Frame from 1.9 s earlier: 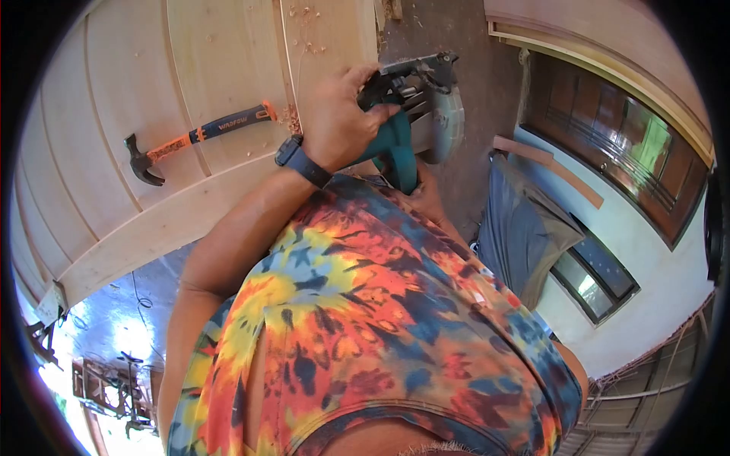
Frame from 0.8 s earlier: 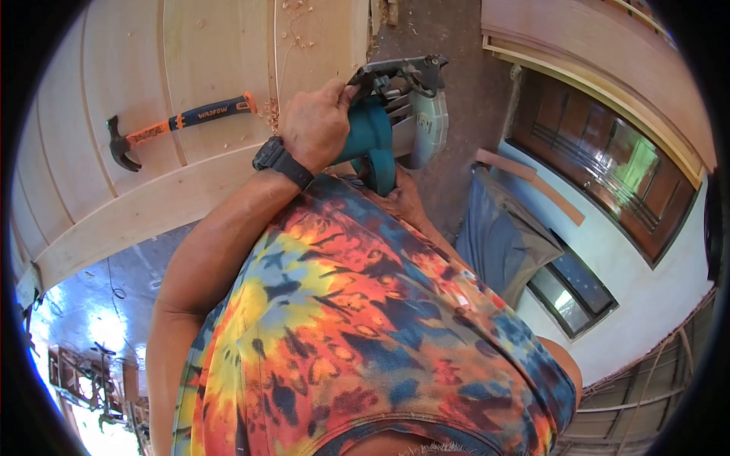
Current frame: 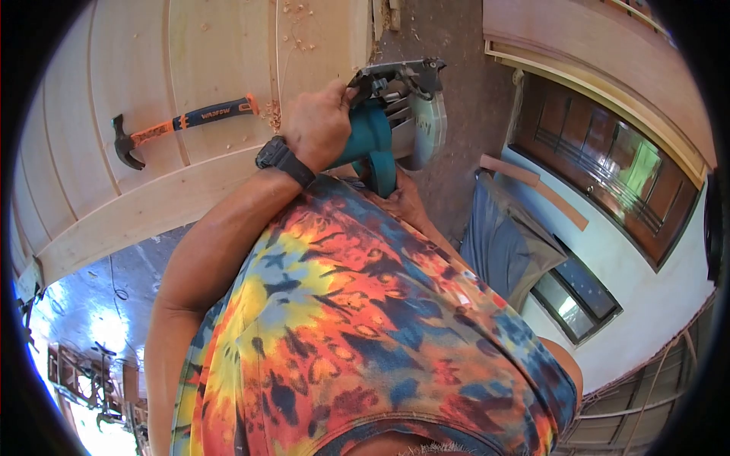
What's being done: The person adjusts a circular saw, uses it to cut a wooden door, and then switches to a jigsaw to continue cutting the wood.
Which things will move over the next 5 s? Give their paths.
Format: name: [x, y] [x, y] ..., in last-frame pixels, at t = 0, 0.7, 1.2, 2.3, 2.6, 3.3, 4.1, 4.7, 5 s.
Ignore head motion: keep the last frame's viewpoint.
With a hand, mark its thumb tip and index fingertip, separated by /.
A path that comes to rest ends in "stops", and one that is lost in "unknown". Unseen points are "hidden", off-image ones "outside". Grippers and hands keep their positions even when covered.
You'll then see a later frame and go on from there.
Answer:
teal circular saw: [388, 123] [378, 135] [376, 131] [380, 128] [380, 128] [344, 88] [367, 47] [365, 46] [357, 44]
left hand: [355, 88]/[342, 99] [353, 101]/[342, 108] [353, 99]/[339, 106] [356, 97]/[342, 105] [360, 95]/[347, 103] [322, 49]/[309, 63] outside [395, 72]/[364, 52] [372, 81]/[332, 72]
right hand: [361, 194]/[368, 163] [431, 93]/[415, 79] [403, 90]/[417, 82] [407, 88]/[421, 79] [411, 88]/[438, 85] [339, 166]/[354, 146] [328, 54]/[346, 54] [395, 103]/[383, 107] [390, 106]/[380, 109]

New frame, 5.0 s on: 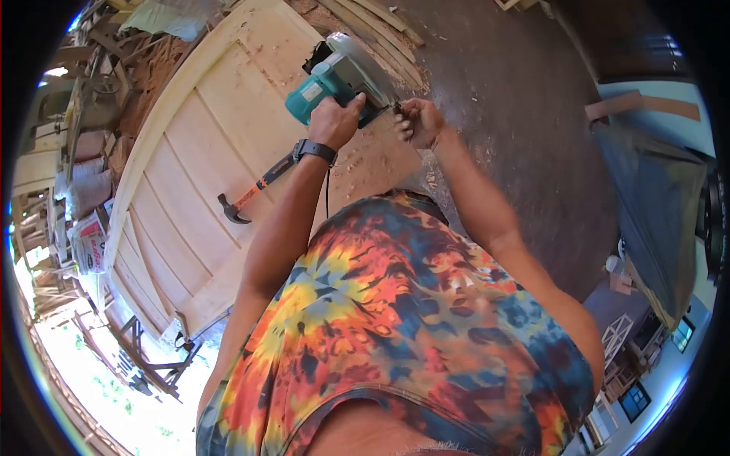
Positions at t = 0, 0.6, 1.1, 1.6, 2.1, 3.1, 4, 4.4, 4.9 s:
teal circular saw: [338, 82] [334, 81] [327, 80] [333, 80] [331, 82] [342, 74] [294, 109] [294, 111] [282, 116]
left hand: [360, 97]/[339, 109] [362, 94]/[331, 109] [358, 87]/[346, 86] [358, 90]/[351, 89] [355, 86]/[344, 86] [368, 81]/[349, 84] [309, 113]/[305, 114] [304, 116]/[298, 119] [288, 122]/[284, 125]
right hand: [402, 104]/[394, 112] [400, 105]/[402, 109] [401, 102]/[393, 113] [399, 106]/[399, 109] [394, 117]/[403, 117] [407, 104]/[409, 110] [347, 128]/[355, 125] [344, 134]/[354, 127] [336, 146]/[345, 149]

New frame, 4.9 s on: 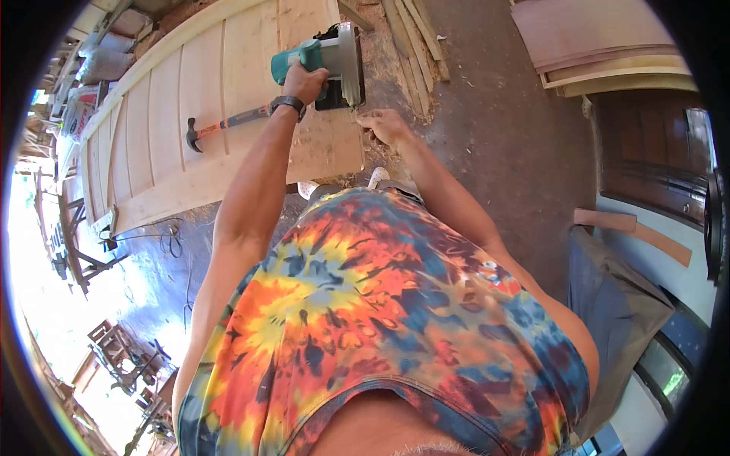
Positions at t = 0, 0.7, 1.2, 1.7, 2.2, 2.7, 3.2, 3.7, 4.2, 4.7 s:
teal circular saw: [323, 63] [324, 66] [322, 67] [337, 69] [353, 63] [359, 62] [358, 61] [358, 60] [370, 58] [368, 61]
left hand: [326, 70]/[319, 72] [324, 73]/[318, 74] [326, 71]/[321, 74] [345, 70]/[341, 78] [361, 63]/[356, 76] [370, 65]/[365, 67] [373, 66]/[365, 69] [374, 60]/[367, 71] [395, 65]/[379, 63] [403, 121]/[423, 131]
right hand: [356, 119]/[363, 126] [359, 137]/[362, 142] [351, 137]/[353, 140] [337, 151]/[346, 121] [354, 148]/[366, 117] [400, 110]/[390, 122] [404, 110]/[390, 121] [397, 110]/[405, 113] [418, 105]/[426, 106] [385, 38]/[381, 20]

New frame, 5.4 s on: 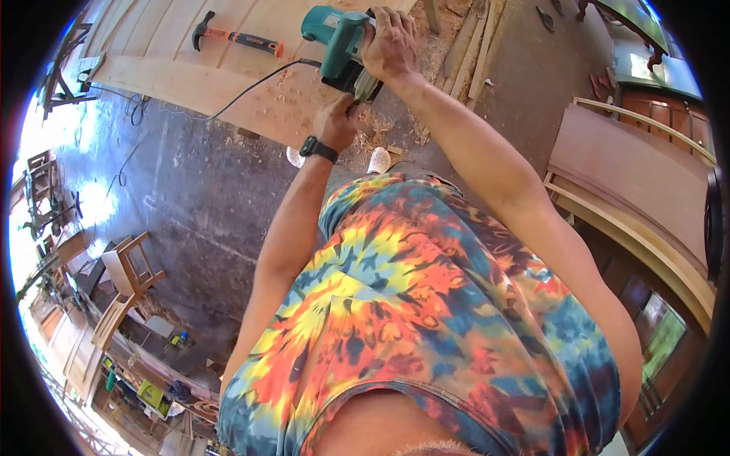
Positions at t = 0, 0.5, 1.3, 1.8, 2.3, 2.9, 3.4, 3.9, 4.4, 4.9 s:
left hand: [361, 106]/[354, 107] [349, 94]/[356, 108] [347, 100]/[359, 108] [342, 102]/[356, 112] [352, 110]/[346, 114] [354, 111]/[344, 110] [348, 103]/[356, 109] [354, 110]/[345, 107] [346, 103]/[347, 111] [350, 105]/[354, 113]
right hand: [368, 23]/[375, 5] [360, 28]/[368, 9] stops

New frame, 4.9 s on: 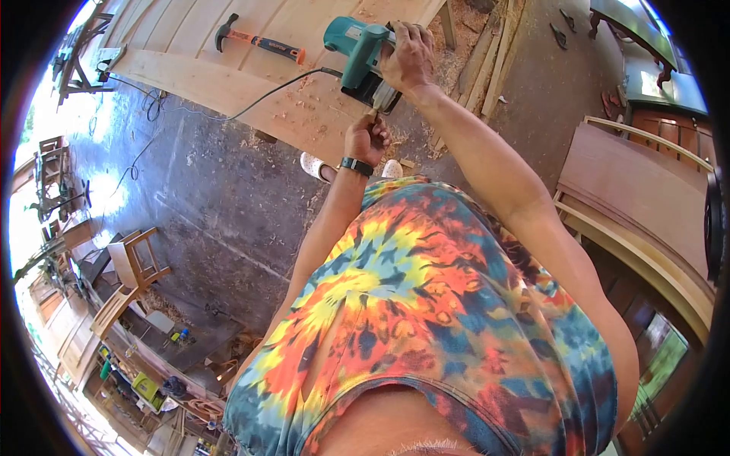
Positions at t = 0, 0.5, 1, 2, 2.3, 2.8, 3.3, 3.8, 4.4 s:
teal circular saw: [367, 57] [374, 49] [380, 94] [321, 200] stops
black power cord: [276, 89] [276, 89] [294, 120] [251, 178] [250, 176] [246, 175] [243, 166] stops
left hand: [372, 113]/[376, 121] [298, 110]/[295, 113] [262, 118]/[261, 110] [258, 122]/[259, 94] stops
right hand: [383, 42]/[395, 23] [356, 58]/[383, 56] [385, 93]/[390, 100] [308, 215]/[315, 217] [311, 217]/[320, 219] [312, 220]/[317, 222] stops

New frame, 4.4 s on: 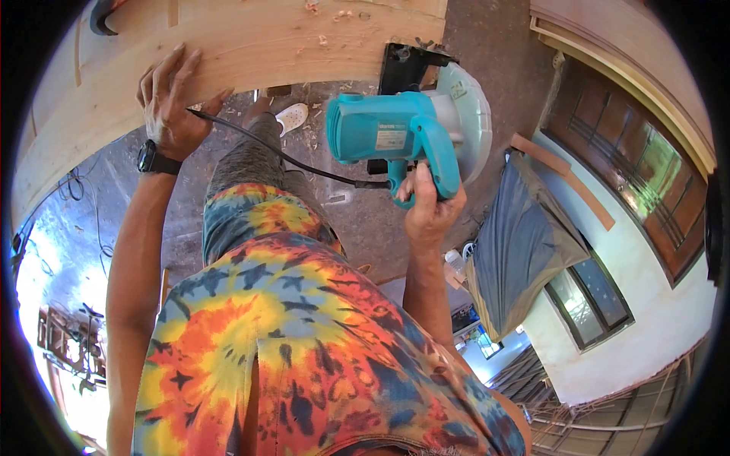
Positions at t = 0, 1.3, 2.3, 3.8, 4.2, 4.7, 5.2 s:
teal circular saw: [413, 127] [456, 168] [505, 97] hidden hidden hidden hidden
black power cord: [281, 154] [295, 199] [283, 176] [215, 67] [205, 72] [182, 76] [173, 101]
left hand: [224, 88]/[203, 49] [178, 196]/[172, 203] [152, 280]/[149, 273] [152, 173]/[125, 194] [151, 173]/[127, 194] [155, 179]/[136, 200] [144, 219]/[141, 181]
right hand: [418, 169]/[420, 165] [470, 195]/[470, 185] [522, 109]/[521, 104] unknown

